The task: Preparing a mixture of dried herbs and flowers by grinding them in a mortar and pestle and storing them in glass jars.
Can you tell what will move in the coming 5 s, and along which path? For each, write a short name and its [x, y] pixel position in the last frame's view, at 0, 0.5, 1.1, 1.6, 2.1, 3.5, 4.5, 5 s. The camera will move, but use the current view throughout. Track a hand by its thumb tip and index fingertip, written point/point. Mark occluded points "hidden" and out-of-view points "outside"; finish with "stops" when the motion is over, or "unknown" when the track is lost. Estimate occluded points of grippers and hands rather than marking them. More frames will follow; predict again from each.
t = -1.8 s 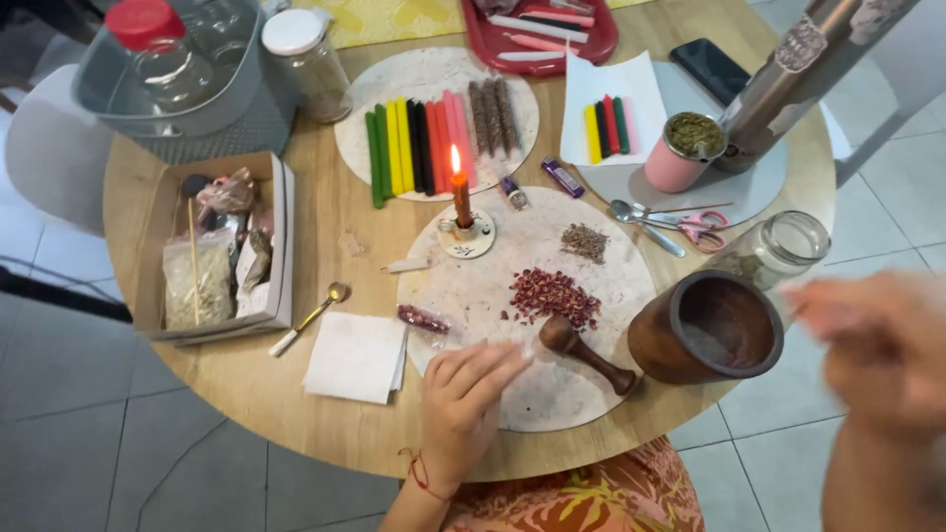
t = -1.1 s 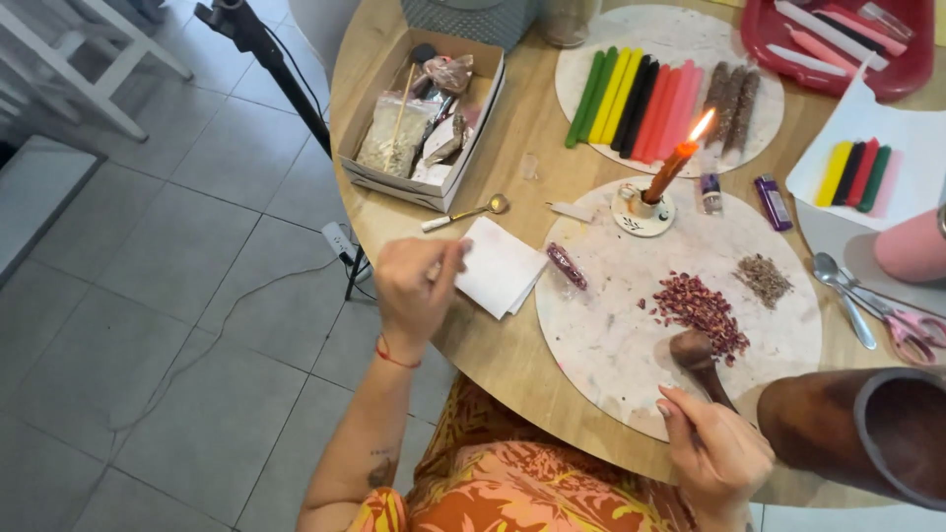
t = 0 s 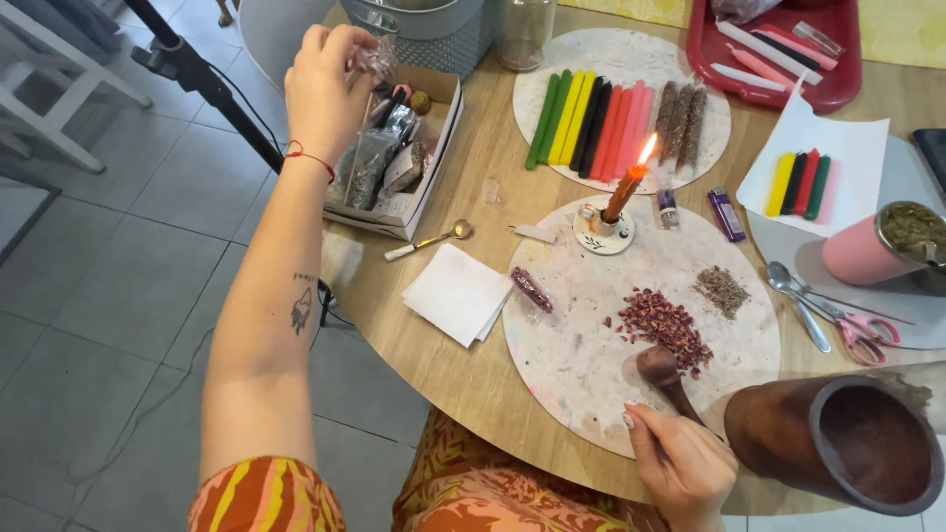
small plastic bag of brown powder: [370, 64] [380, 93] [521, 295] [604, 372] [590, 383] [589, 399] [571, 400] [579, 400]
left hand: [361, 78]/[371, 49] [384, 67]/[375, 72] [523, 279]/[500, 256] [586, 357]/[575, 336] [574, 356]/[586, 344] [575, 392]/[559, 393] [564, 396]/[572, 385] [578, 403]/[579, 398]
right hand: [633, 412]/[632, 410] [637, 412]/[634, 410] [633, 408]/[633, 406] [593, 400]/[622, 346] [576, 410]/[606, 374] [616, 384]/[615, 387] [573, 403]/[584, 394] [591, 407]/[602, 409]

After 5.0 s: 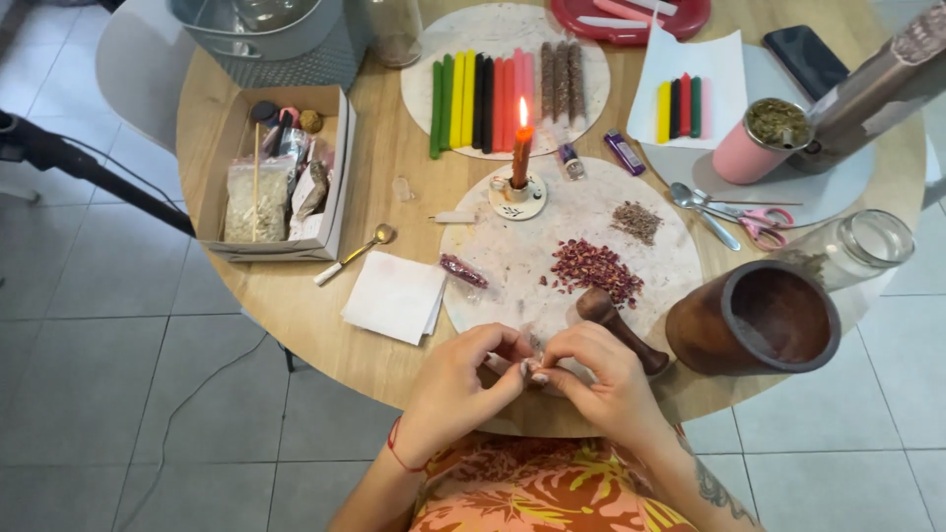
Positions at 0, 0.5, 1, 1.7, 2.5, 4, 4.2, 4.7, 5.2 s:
small plastic bag of brown powder: [526, 365] [528, 353] [539, 352] [552, 342] [528, 332] [536, 337] stops
left hand: [524, 368]/[526, 363] [510, 347]/[506, 349] [534, 347]/[522, 329] [532, 353]/[540, 337] [532, 360]/[517, 321] [507, 349]/[532, 318] [506, 342]/[522, 318] [503, 344]/[519, 328] [375, 260]/[374, 244]
right hand: [538, 368]/[548, 367] [547, 368]/[552, 370] [534, 359]/[537, 337] [553, 332]/[572, 321] [582, 310]/[573, 298] [560, 335]/[553, 324] [542, 343]/[540, 328] [548, 332]/[559, 328] [570, 352]/[576, 360]

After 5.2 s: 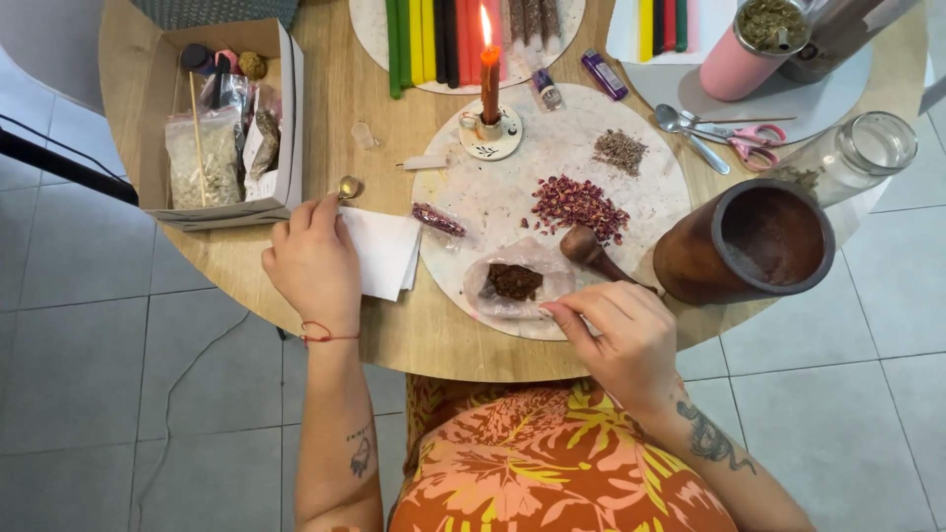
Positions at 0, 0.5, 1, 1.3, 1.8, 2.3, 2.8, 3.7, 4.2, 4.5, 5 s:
gold spoon with white handle: [337, 198] [340, 213] [313, 214] [416, 398] [394, 410] [560, 307] [578, 297] [566, 298] [570, 296] [571, 296] [579, 303]
left hand: [337, 221]/[334, 204] [329, 217]/[322, 216] [298, 210]/[290, 200] [398, 361]/[396, 362] [355, 373]/[381, 365] [181, 383]/[198, 394] [456, 338]/[442, 312] [483, 317]/[493, 312] [501, 304]/[508, 296] [502, 304]/[512, 297] [492, 306]/[500, 290]
right hand: [547, 301]/[554, 309] [556, 302]/[560, 312] [534, 324]/[531, 319] [421, 365]/[437, 386] [395, 386]/[413, 381] [550, 295]/[538, 278] [598, 298]/[587, 282] [565, 301]/[560, 294] [565, 298]/[550, 283] [568, 295]/[554, 278] [577, 301]/[565, 285]

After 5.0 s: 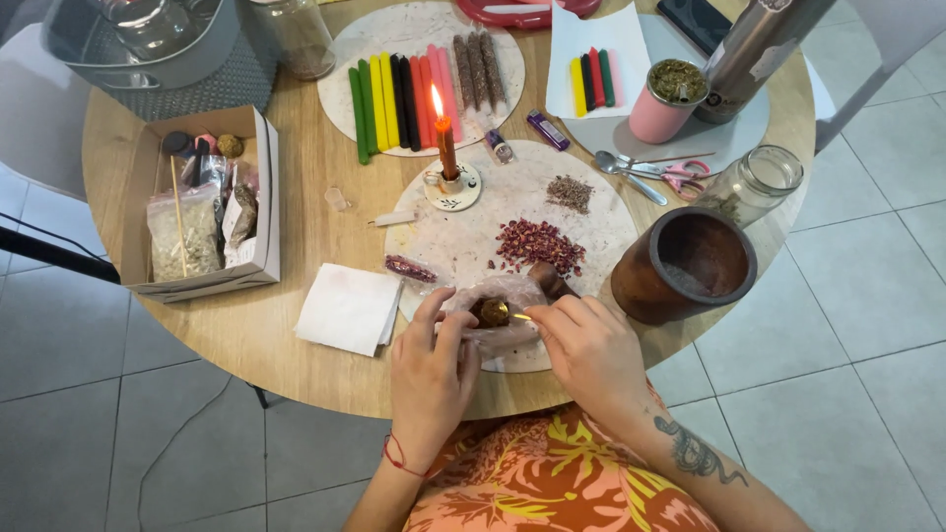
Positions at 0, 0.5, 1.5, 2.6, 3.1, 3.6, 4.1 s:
gold spoon with white handle: [528, 316] [543, 307] [547, 313] [740, 248] [741, 253] stops
left hand: [465, 338]/[469, 322] [476, 347]/[461, 315] [494, 351]/[465, 308] [606, 368]/[573, 383] stops
right hand: [541, 325]/[529, 311] [554, 312]/[548, 302] [561, 322]/[552, 308] [768, 254]/[758, 248] [768, 261]/[759, 248] stops

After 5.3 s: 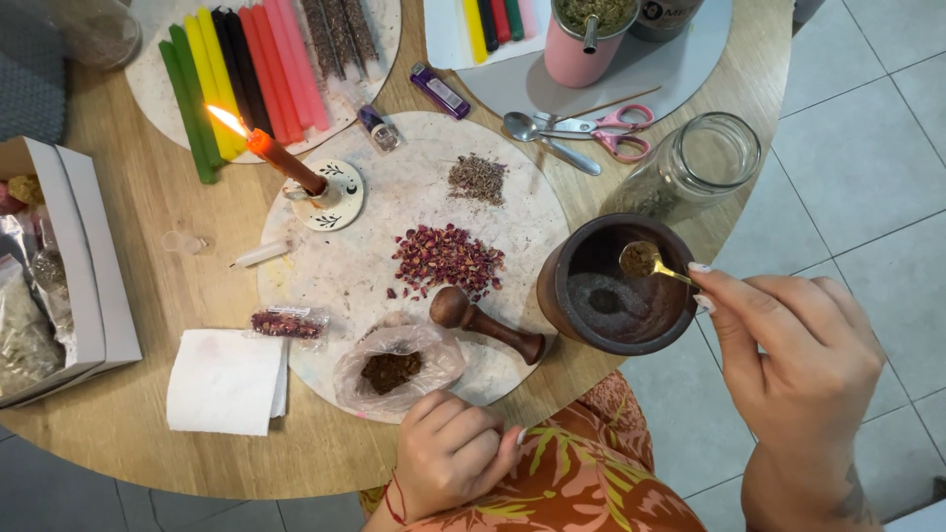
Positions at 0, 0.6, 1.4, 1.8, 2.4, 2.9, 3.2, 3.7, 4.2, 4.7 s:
gold spoon with white handle: [680, 276] [680, 278] [368, 415] [362, 420] [371, 438] [369, 434] [367, 458] [678, 340] [791, 326] [912, 411]
left hand: [522, 429]/[490, 443] [525, 428]/[493, 443] [357, 413]/[361, 406] [367, 403]/[364, 412] [372, 403]/[353, 387] [379, 401]/[366, 381] [372, 401]/[357, 379] [381, 402]/[366, 376] [364, 406]/[371, 382] [550, 428]/[573, 384]
right hand: [714, 280]/[703, 269] [727, 279]/[699, 283] [430, 379]/[417, 372] [411, 382]/[404, 374] [427, 389]/[417, 386] [426, 385]/[419, 379] [445, 395]/[430, 392] [711, 307]/[713, 299] [797, 317]/[808, 296] [898, 377]/[883, 376]

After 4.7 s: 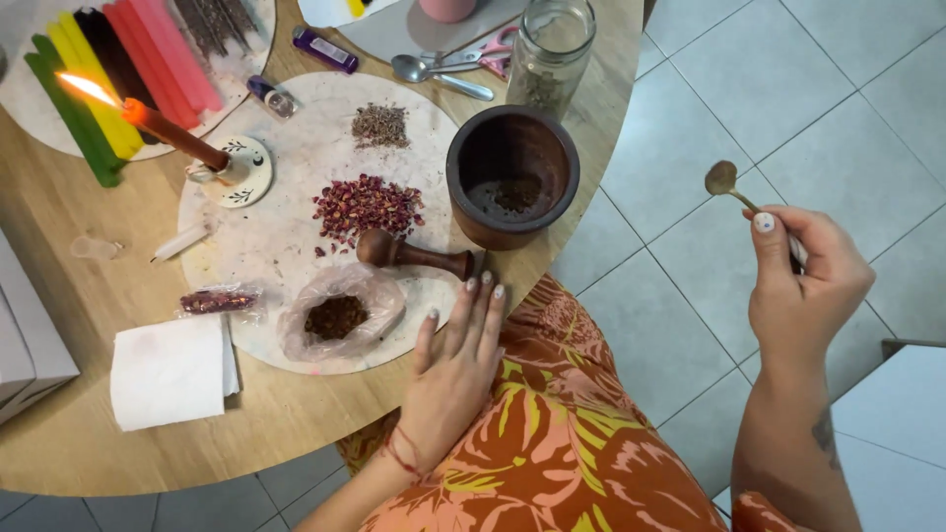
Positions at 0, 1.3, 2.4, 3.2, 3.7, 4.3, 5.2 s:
small plastic bag of brown powder: [340, 315] [340, 315] [340, 315] [337, 309] [314, 322] [311, 335] [302, 325]
gold spoon with white handle: [755, 210] [593, 103] [565, 111] stops
left hand: [495, 343]/[503, 292] [600, 340]/[578, 320] [354, 379]/[331, 344] [272, 356]/[275, 345] [241, 360]/[232, 349] [213, 343]/[232, 357] [311, 339]/[282, 317]
right hand: [768, 208]/[759, 213] [603, 118]/[595, 86] [528, 297]/[536, 260] [384, 335]/[349, 304] [356, 309]/[337, 299] [372, 331]/[358, 336] [279, 313]/[274, 304]

